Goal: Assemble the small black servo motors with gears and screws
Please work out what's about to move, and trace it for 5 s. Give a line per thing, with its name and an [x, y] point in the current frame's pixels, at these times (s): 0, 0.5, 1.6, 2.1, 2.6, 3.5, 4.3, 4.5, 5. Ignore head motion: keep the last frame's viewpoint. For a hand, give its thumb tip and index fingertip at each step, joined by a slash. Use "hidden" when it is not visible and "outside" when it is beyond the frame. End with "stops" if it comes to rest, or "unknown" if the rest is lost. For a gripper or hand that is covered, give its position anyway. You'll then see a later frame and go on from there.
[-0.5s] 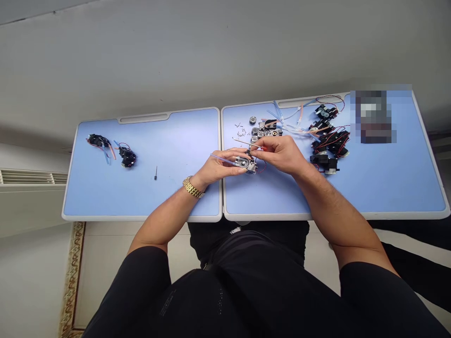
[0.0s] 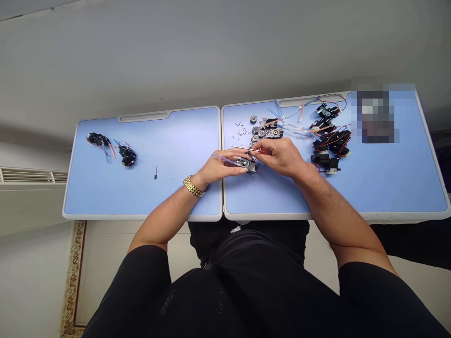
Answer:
small black servo motor: [247, 163] [247, 164] [245, 161] [246, 158] [244, 162] [244, 164] [247, 166] [247, 167] [241, 151]
thin silver screwdriver: [252, 150] [249, 145] [246, 142] [248, 142] [248, 140] [242, 125] [257, 141] [262, 142] [266, 137]
left hand: [248, 174]/[252, 160] [248, 172]/[250, 160] [248, 170]/[249, 155] [247, 166]/[246, 152] [246, 171]/[249, 158] [248, 173]/[251, 160] [250, 178]/[256, 164] [250, 179]/[256, 165] [246, 161]/[245, 145]
right hand: [253, 154]/[252, 156] [254, 153]/[254, 155] [253, 152]/[252, 154] [249, 148]/[252, 151] [250, 154]/[253, 156] [248, 129]/[251, 131] [252, 152]/[254, 159] [253, 151]/[259, 157] [264, 143]/[268, 146]

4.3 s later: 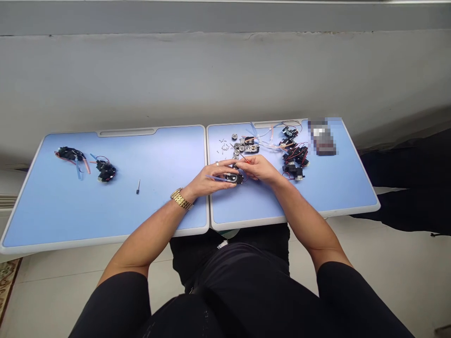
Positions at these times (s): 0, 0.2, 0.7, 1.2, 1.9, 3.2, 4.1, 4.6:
small black servo motor: [232, 177] [232, 177] [225, 164] [227, 162] [227, 164] [225, 166] stops
thin silver screwdriver: [239, 155] [243, 155] [246, 152] [247, 149] [239, 152] [240, 156] [230, 172] [235, 173]
blue and white ribbon cable: [218, 177] [218, 177] [210, 168] [212, 167] [214, 170] hidden [221, 172] [224, 174]
left hand: [235, 187]/[240, 175] [235, 188]/[240, 175] [231, 172]/[229, 159] [229, 169]/[229, 156] [230, 172]/[231, 157] [231, 169]/[228, 166] [227, 172]/[225, 163] [226, 172]/[225, 163]
right hand: [235, 163]/[238, 171] [236, 163]/[241, 169] [245, 157]/[249, 160] [247, 154]/[251, 162] [242, 160]/[245, 164] [244, 164]/[238, 164] [231, 172]/[229, 175] [232, 172]/[229, 175]

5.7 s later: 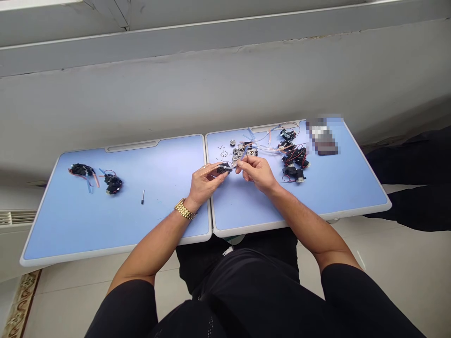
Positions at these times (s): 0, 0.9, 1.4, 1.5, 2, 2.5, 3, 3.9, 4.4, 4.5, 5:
small black servo motor: [223, 169] [228, 173] [230, 177] [231, 179] [232, 182] [230, 189] [227, 186] [219, 177] stops
thin silver screwdriver: [242, 158] [243, 159] [255, 154] [251, 158] [254, 156] [240, 164] [240, 159] [261, 152] [302, 126] [309, 124] [293, 129]
blue and white ribbon cable: [239, 161] [240, 162] [238, 190] [234, 195] [246, 198] [241, 207] [235, 204] [240, 190] [273, 152] [274, 151] [275, 148]
left hand: [228, 174]/[226, 165] [231, 177]/[231, 170] [230, 178]/[234, 171] [230, 179]/[235, 174] [232, 182]/[237, 178] [232, 183]/[234, 189] [230, 178]/[233, 187] [220, 170]/[225, 177] [218, 169]/[223, 177] [219, 169]/[223, 177] [220, 167]/[226, 173]
right hand: [236, 161]/[239, 170] [238, 165]/[235, 166] [253, 151]/[242, 161] [241, 163]/[235, 168] [240, 162]/[233, 166] [233, 176]/[235, 176] [231, 175]/[237, 174] [252, 166]/[255, 166] [285, 132]/[290, 137] [289, 130]/[292, 135] [284, 136]/[289, 132]

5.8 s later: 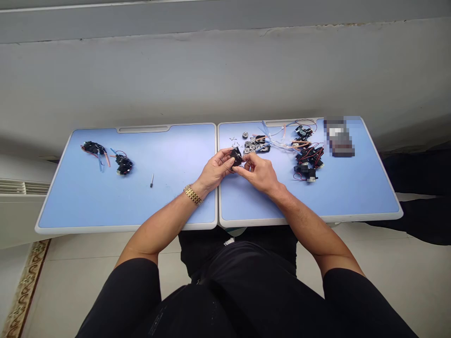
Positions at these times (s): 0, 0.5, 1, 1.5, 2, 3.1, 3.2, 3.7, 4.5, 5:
small black servo motor: [236, 157] [236, 158] [232, 163] [233, 165] [235, 166] [233, 168] [233, 168] [234, 168] [231, 170] [231, 170]
thin silver screwdriver: [247, 161] [249, 159] [257, 152] [252, 138] [252, 159] [247, 164] [247, 164] [248, 164] hidden hidden
left hand: [235, 160]/[234, 151] [240, 167]/[237, 154] [241, 171]/[240, 157] [243, 172]/[242, 159] [245, 174]/[245, 160] [244, 176]/[244, 161] [245, 176]/[245, 161] [244, 177]/[245, 161] [243, 176]/[234, 178] [245, 177]/[237, 176]
right hand: [233, 168]/[243, 165] [239, 168]/[245, 165] [253, 159]/[250, 152] [260, 144]/[260, 144] [251, 164]/[250, 170] [246, 167]/[245, 173] [246, 166]/[245, 173] [247, 165]/[248, 173] [238, 163]/[236, 165] [242, 164]/[236, 163]

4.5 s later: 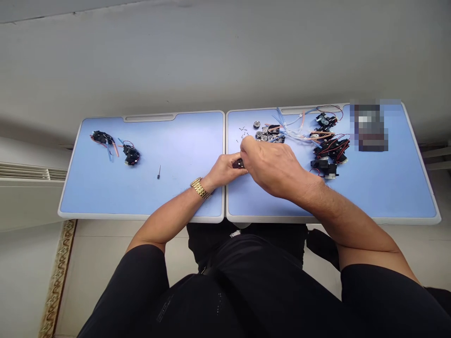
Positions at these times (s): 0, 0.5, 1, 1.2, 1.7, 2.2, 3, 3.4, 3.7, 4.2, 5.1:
left hand: [252, 170]/[242, 171] [254, 171]/[246, 169] [254, 172]/[249, 168] [255, 172]/[250, 168] [255, 172]/[251, 165] [255, 172]/[253, 162] [255, 174]/[255, 161] [255, 174]/[256, 158] [254, 174]/[252, 165] [254, 175]/[254, 165] [254, 174]/[250, 169]
right hand: [248, 156]/[245, 159] [252, 158]/[245, 157] [248, 154]/[245, 156] [245, 152]/[248, 153] [246, 151]/[244, 150] [244, 147]/[238, 142] [244, 144]/[239, 137] [244, 141]/[244, 138] [243, 149]/[237, 141] [242, 145]/[239, 142] [242, 145]/[240, 145]

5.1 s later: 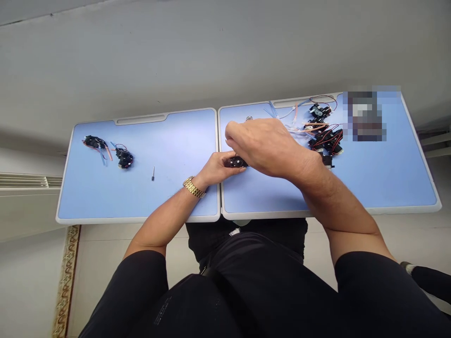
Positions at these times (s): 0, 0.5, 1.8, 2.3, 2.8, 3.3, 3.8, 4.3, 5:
small black servo motor: [237, 161] [237, 161] [237, 161] [238, 159] [238, 153] [238, 150] [238, 147] [235, 153] [231, 153]
thin silver screwdriver: [236, 151] [237, 150] [237, 150] [247, 129] [247, 125] [248, 123] [249, 123] [246, 143] hidden
left hand: [248, 171]/[244, 166] [248, 171]/[246, 165] [248, 171]/[245, 164] [247, 170]/[249, 153] [248, 161]/[247, 147] [248, 158]/[246, 138] [248, 153]/[244, 134] [245, 163]/[244, 143] [243, 159]/[239, 154]
right hand: [231, 142]/[231, 142] [236, 144]/[229, 141] [243, 144]/[231, 142] [251, 122]/[239, 118] [253, 114]/[241, 112] [254, 112]/[240, 110] [255, 112]/[239, 112] [246, 132]/[243, 135] [237, 140]/[239, 146]

